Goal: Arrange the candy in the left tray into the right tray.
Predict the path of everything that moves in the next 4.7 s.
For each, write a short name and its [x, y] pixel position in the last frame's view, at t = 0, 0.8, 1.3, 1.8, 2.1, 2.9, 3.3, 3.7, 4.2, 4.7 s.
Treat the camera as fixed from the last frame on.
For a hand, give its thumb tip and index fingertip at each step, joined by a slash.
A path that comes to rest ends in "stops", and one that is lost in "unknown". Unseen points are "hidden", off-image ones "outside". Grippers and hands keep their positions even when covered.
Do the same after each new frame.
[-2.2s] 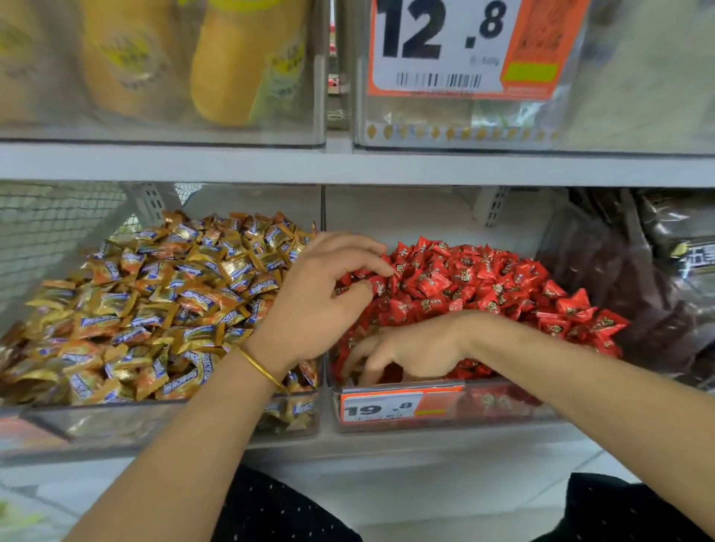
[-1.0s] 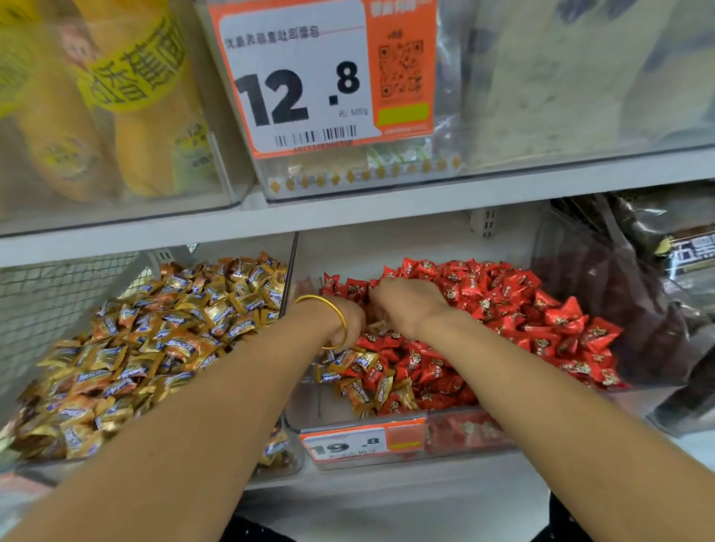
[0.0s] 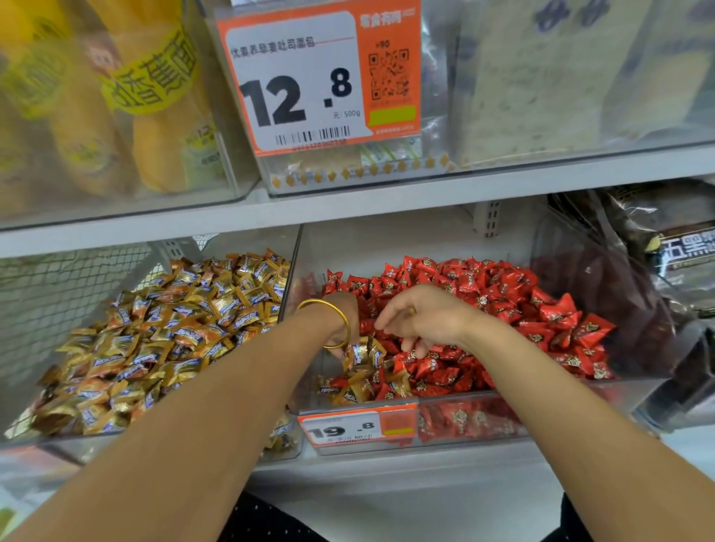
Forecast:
gold-wrapped mini candy: [410, 311] [359, 289] [319, 273] hidden hidden hidden hidden hidden hidden hidden
gold-wrapped mini candy: hidden [296, 288] [201, 298] hidden hidden hidden hidden hidden hidden hidden
gold-wrapped mini candy: hidden hidden hidden [328, 351] [341, 346] [347, 342] [350, 339] [412, 311] [398, 310] hidden
left hand: [356, 341]/[346, 318] [281, 278]/[278, 284] [214, 297]/[220, 284] [296, 282]/[310, 273] [300, 288]/[313, 279] [299, 291]/[312, 282] [310, 289]/[325, 280] [334, 381]/[340, 361] [323, 309]/[328, 294] [183, 292]/[212, 266]
right hand: [392, 328]/[374, 325] [374, 358]/[358, 343] [313, 282]/[334, 277] [358, 306]/[339, 307] [341, 358]/[322, 339] [333, 329]/[351, 337] [341, 339]/[350, 332] [401, 300]/[403, 301] [375, 290]/[364, 295] [262, 264]/[249, 259]

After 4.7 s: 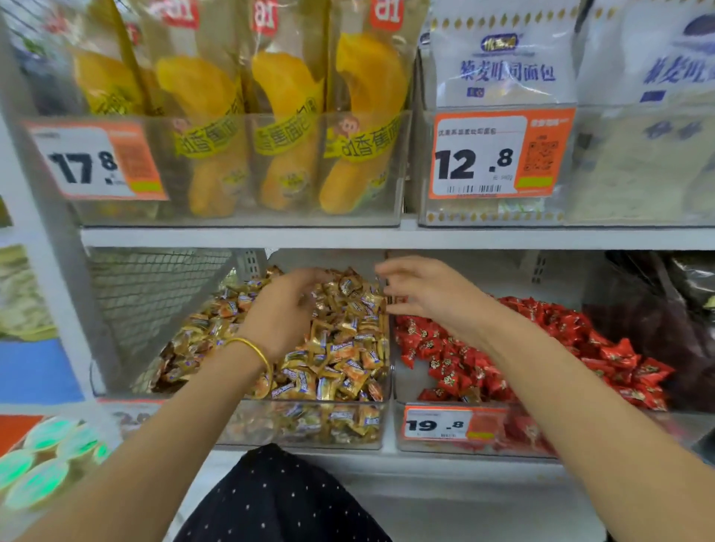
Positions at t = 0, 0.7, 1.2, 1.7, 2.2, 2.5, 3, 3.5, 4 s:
gold-wrapped mini candy: hidden hidden hidden hidden [475, 329] [441, 304] hidden hidden hidden
gold-wrapped mini candy: hidden hidden hidden hidden [506, 320] [467, 314] hidden hidden hidden
left hand: [310, 293]/[333, 275] [425, 369]/[421, 365] [440, 362]/[435, 359] [455, 396]/[462, 376] [468, 326]/[468, 322] [434, 299]/[433, 300] [363, 299]/[376, 263] [429, 385]/[432, 393] [437, 375]/[435, 369]
right hand: [385, 278]/[370, 273] [493, 363]/[472, 364] [479, 378]/[466, 373] [489, 372]/[477, 378] [484, 327]/[486, 323] [453, 301]/[458, 300] [462, 316]/[446, 297] [465, 408]/[439, 391] [469, 371]/[470, 356]

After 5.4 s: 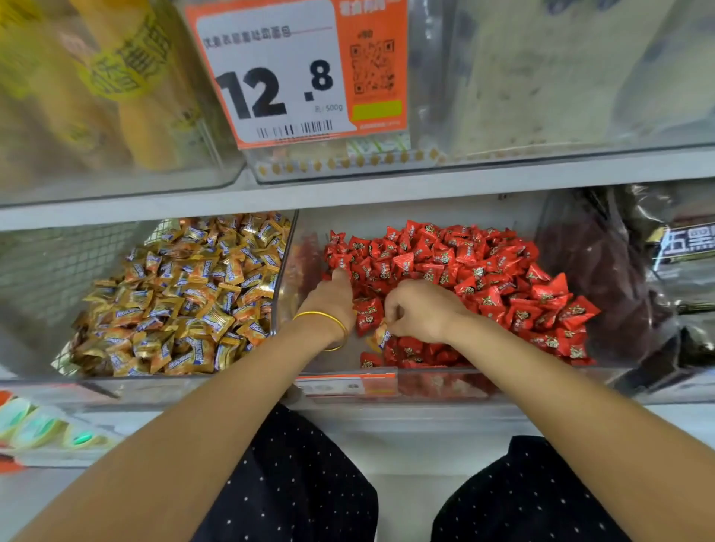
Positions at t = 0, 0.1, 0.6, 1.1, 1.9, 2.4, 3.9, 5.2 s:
gold-wrapped mini candy: [382, 334] [387, 320] [444, 292] [290, 286] hidden hidden hidden hidden
gold-wrapped mini candy: hidden hidden [370, 282] [246, 279] hidden hidden hidden hidden
left hand: [346, 307]/[339, 280] [345, 300]/[343, 277] [369, 295]/[380, 285] [239, 285]/[248, 264] [388, 307]/[422, 288] [378, 281]/[401, 274] [386, 354]/[399, 330] [416, 288]/[418, 282]
right hand: [392, 322]/[392, 324] [404, 310]/[408, 311] [459, 289]/[436, 275] [264, 257]/[257, 277] [479, 289]/[448, 278] [445, 320]/[441, 292] [456, 331]/[437, 309] [439, 287]/[440, 254]

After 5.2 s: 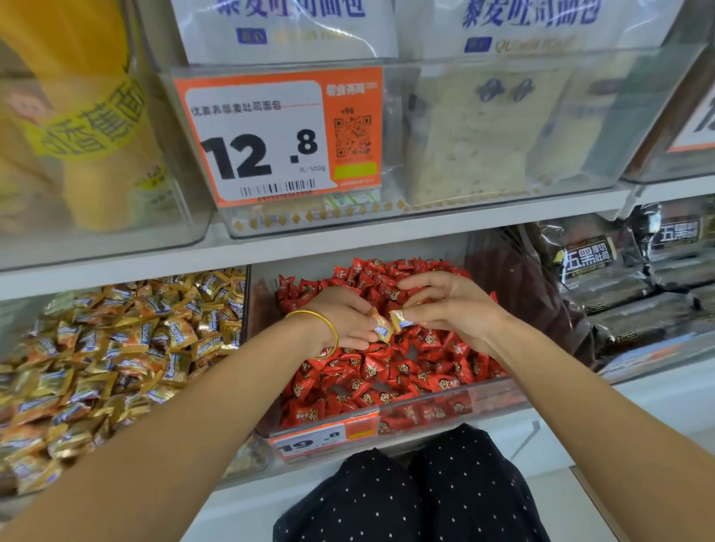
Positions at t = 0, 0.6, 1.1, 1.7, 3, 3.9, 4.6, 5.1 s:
gold-wrapped mini candy: [401, 321] [422, 286] [453, 286] [471, 290] [489, 280] hidden hidden hidden
left hand: [378, 323]/[379, 318] [383, 288]/[377, 267] [408, 362]/[407, 331] [448, 382]/[473, 352] [437, 313]/[437, 317] [361, 310]/[338, 290] [135, 336]/[147, 301] [148, 355]/[158, 322]
right hand: [400, 320]/[396, 288] [421, 280]/[417, 284] [446, 275]/[446, 278] [452, 263]/[472, 279] [466, 260]/[473, 263] [429, 305]/[404, 289] [178, 309]/[176, 324] [129, 342]/[157, 306]

